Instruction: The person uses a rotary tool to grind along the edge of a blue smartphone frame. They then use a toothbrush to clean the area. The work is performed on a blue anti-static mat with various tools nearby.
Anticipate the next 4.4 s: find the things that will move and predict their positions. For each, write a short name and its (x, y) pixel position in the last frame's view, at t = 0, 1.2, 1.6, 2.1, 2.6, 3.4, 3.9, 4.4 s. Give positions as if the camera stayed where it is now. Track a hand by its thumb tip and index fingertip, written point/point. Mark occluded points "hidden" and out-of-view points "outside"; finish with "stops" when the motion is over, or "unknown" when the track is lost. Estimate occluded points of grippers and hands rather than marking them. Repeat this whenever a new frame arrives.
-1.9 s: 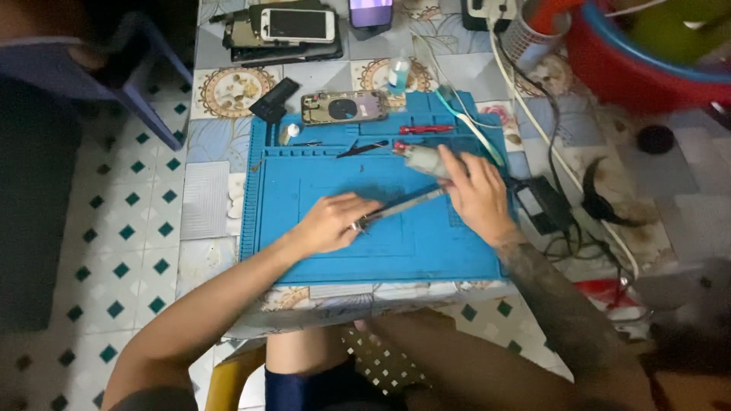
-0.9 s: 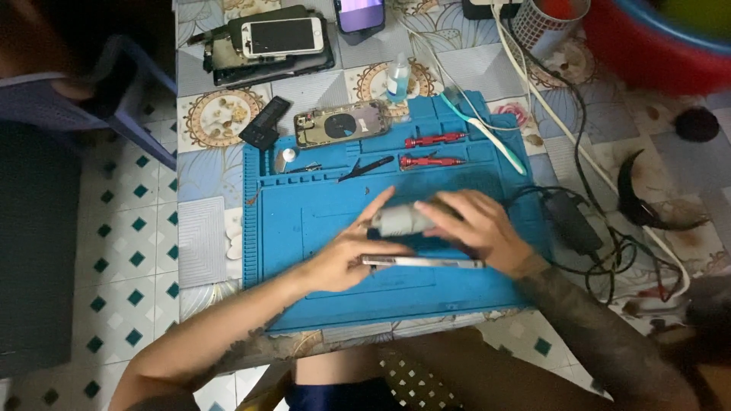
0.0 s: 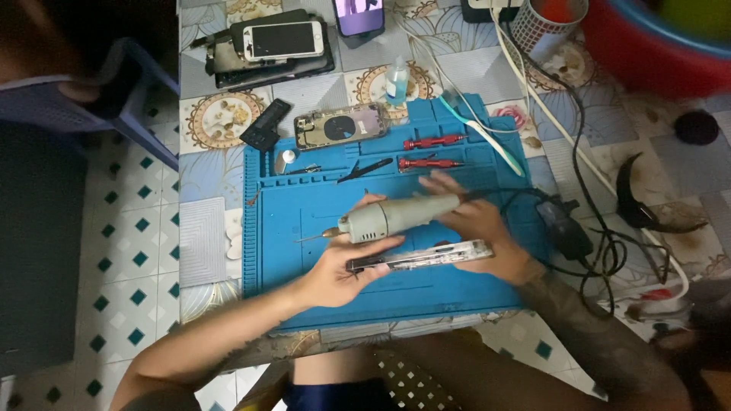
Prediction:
blue smartphone frame: (420, 257) (399, 234) (399, 233) (404, 239) (403, 242) (395, 245) stops
grey corded rotary tool: (394, 217) (478, 318) (481, 311) (479, 321) (478, 324) (486, 334) (484, 328) (486, 337)
left hand: (390, 261)/(403, 235) (374, 254)/(392, 234) (382, 255)/(391, 233) (380, 259)/(395, 236) (368, 265)/(393, 235) (358, 263)/(385, 233) (367, 266)/(385, 234) (357, 260)/(383, 229)
right hand: (428, 232)/(416, 202) (459, 329)/(461, 297) (463, 324)/(462, 319) (459, 325)/(463, 326) (470, 343)/(469, 296) (476, 359)/(475, 318) (473, 351)/(474, 306) (474, 351)/(474, 317)

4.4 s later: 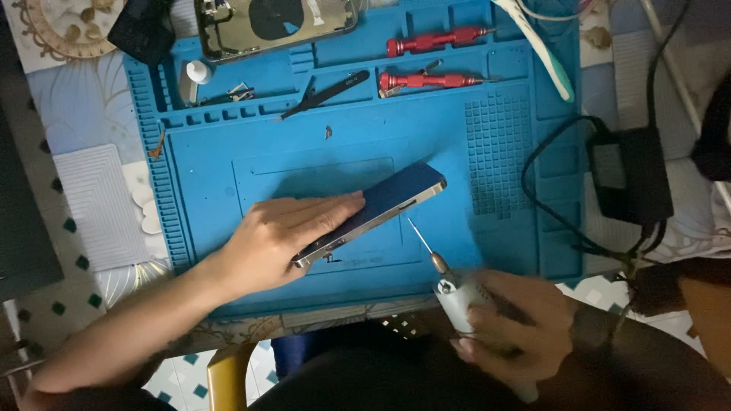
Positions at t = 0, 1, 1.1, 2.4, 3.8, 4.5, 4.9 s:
grey corded rotary tool: (482, 329) (479, 319) (480, 322) (481, 320) (475, 318) (472, 309) (482, 315)
right hand: (466, 336)/(471, 311) (452, 332)/(463, 333) (457, 336)/(465, 336) (463, 334)/(473, 300) (448, 330)/(459, 334) (450, 332)/(455, 317) (452, 327)/(468, 327)

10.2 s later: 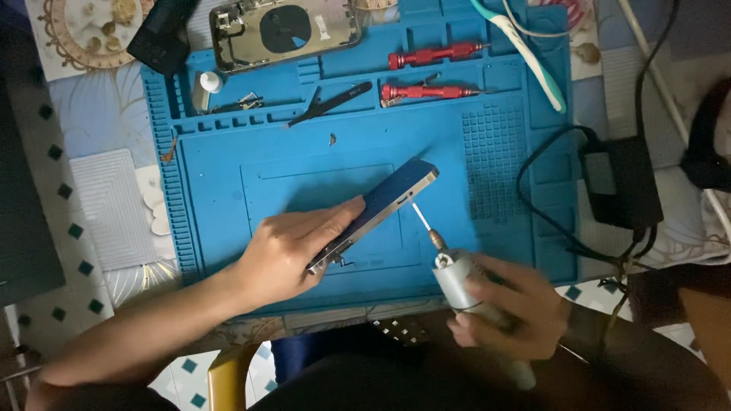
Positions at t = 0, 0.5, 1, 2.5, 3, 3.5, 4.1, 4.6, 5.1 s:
blue smartphone frame: (372, 215) (374, 216) (373, 216) (374, 217) (367, 221) (381, 231) stops
grey corded rotary tool: (481, 313) (478, 318) (476, 316) (471, 315) (475, 298) (480, 292) (482, 322) stops
left hand: (321, 241)/(357, 206) (329, 242)/(355, 207) (321, 241)/(356, 207) (328, 241)/(357, 206) (329, 245)/(360, 216) (360, 264)/(377, 221) (353, 260)/(370, 220) stops
right hand: (452, 328)/(463, 323) (459, 336)/(465, 329) (453, 329)/(462, 324) (443, 328)/(456, 325) (449, 309)/(472, 270) (447, 282)/(460, 263) (468, 322)/(464, 288) (453, 333)/(449, 292) (455, 329)/(453, 289)

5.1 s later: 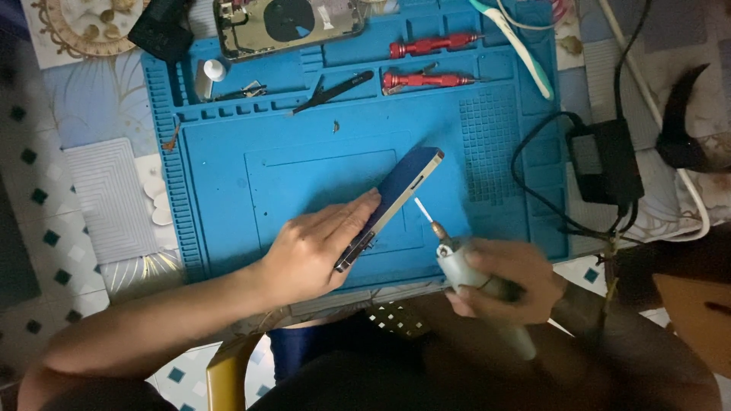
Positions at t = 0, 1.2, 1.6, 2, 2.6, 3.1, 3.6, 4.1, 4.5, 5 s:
right hand: (460, 303)/(461, 261) (457, 300)/(461, 265) (455, 300)/(459, 263) (463, 293)/(466, 261) (465, 315)/(462, 266) (457, 294)/(463, 259) (473, 286)/(476, 249) (467, 283)/(472, 244) (464, 296)/(462, 254) (480, 290)/(478, 254)

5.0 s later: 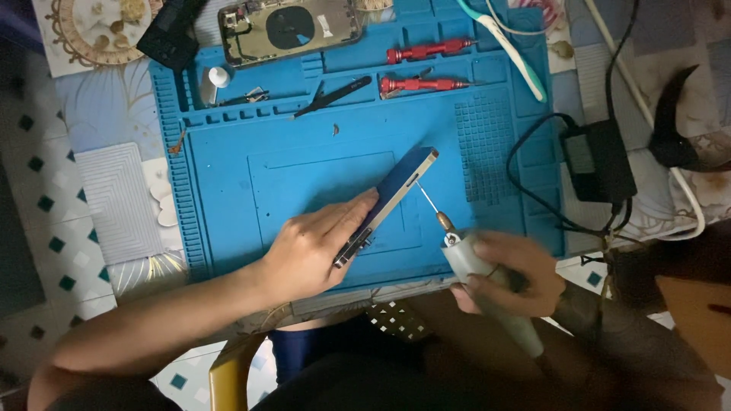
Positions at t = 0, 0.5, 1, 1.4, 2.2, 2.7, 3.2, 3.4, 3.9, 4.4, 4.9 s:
right hand: (479, 289)/(476, 253) (472, 284)/(475, 249) (468, 284)/(470, 247) (472, 279)/(473, 242) (465, 286)/(465, 250) (472, 288)/(470, 252) (469, 281)/(470, 244) (470, 277)/(472, 239) (465, 282)/(467, 242) (470, 278)/(472, 241) (475, 281)/(478, 245)

